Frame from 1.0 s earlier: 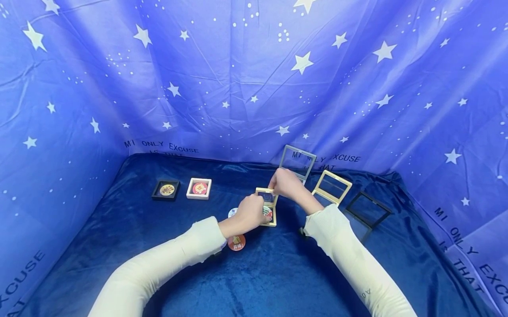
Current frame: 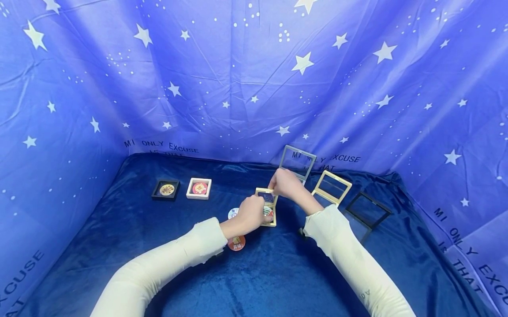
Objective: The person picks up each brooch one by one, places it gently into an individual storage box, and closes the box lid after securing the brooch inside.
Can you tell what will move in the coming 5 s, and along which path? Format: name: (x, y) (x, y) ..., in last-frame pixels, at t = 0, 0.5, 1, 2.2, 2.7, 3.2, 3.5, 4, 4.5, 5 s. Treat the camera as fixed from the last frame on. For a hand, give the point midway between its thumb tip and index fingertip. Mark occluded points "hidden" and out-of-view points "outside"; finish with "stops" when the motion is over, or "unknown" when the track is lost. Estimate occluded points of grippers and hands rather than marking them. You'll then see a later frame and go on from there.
left hand: (276, 216) (276, 216) (276, 212) (263, 191) (266, 192) (266, 194) (266, 195) (266, 196) (266, 199) (265, 205)

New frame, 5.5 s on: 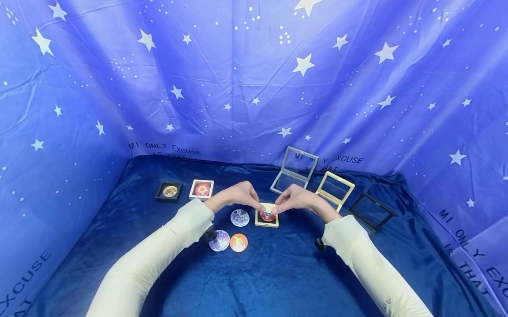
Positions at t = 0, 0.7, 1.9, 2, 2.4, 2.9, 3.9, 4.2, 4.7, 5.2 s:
right hand: (280, 208) (280, 214) (278, 217) (278, 217) (279, 220) (279, 221) (280, 219) (285, 201) (319, 169) (343, 171)

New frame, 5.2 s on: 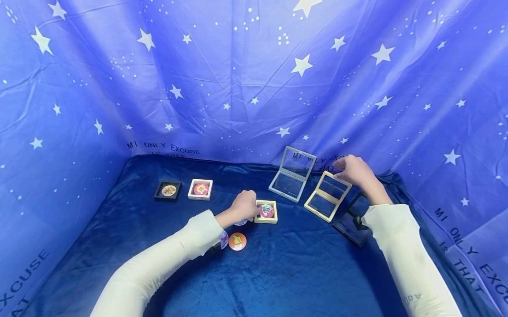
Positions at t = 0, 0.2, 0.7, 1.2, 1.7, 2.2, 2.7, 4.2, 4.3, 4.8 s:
small cream display box: (266, 211) (266, 211) (265, 211) (259, 199) (241, 186) (231, 187) (227, 189) stops
round red brooch with green design: (266, 210) (266, 211) (266, 210) (260, 198) (242, 185) (231, 186) (228, 189) stops
larger cream display box: (328, 195) (328, 195) (328, 195) (327, 196) (328, 196) (324, 194) (305, 193) (272, 208) stops
left hand: (264, 211) (264, 212) (264, 211) (256, 201) (236, 189) (227, 189) stops
right hand: (341, 171) (343, 174) (345, 178) (346, 180) (346, 180) (341, 175) (322, 171) (281, 185) stops

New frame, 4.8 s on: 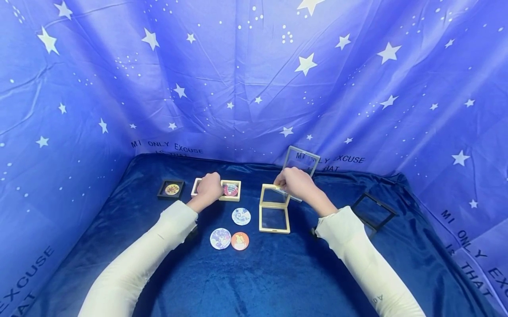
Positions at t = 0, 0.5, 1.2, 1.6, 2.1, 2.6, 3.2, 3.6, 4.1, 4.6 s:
left hand: (226, 190) (226, 190) (244, 189) (254, 203) (253, 214) (251, 218) (249, 220) (249, 220) (249, 220) (257, 214)

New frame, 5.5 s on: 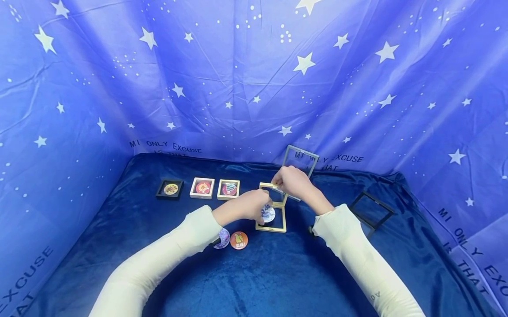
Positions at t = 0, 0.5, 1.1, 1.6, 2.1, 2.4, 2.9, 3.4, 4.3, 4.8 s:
left hand: (274, 216) (278, 217) (279, 218) (279, 219) (279, 219) (279, 220) (282, 214) (278, 182) (270, 190) (270, 188)

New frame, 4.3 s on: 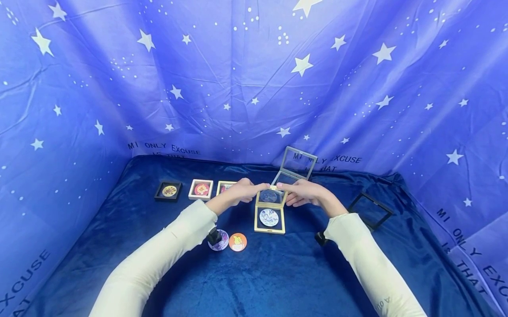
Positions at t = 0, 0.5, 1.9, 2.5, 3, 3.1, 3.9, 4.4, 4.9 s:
left hand: (269, 192) (269, 189) (267, 195) (268, 204) (266, 205) (266, 206) (265, 212) (263, 217) (264, 217)
right hand: (286, 191) (287, 192) (282, 195) (282, 204) (282, 208) (283, 211) (281, 217) stops

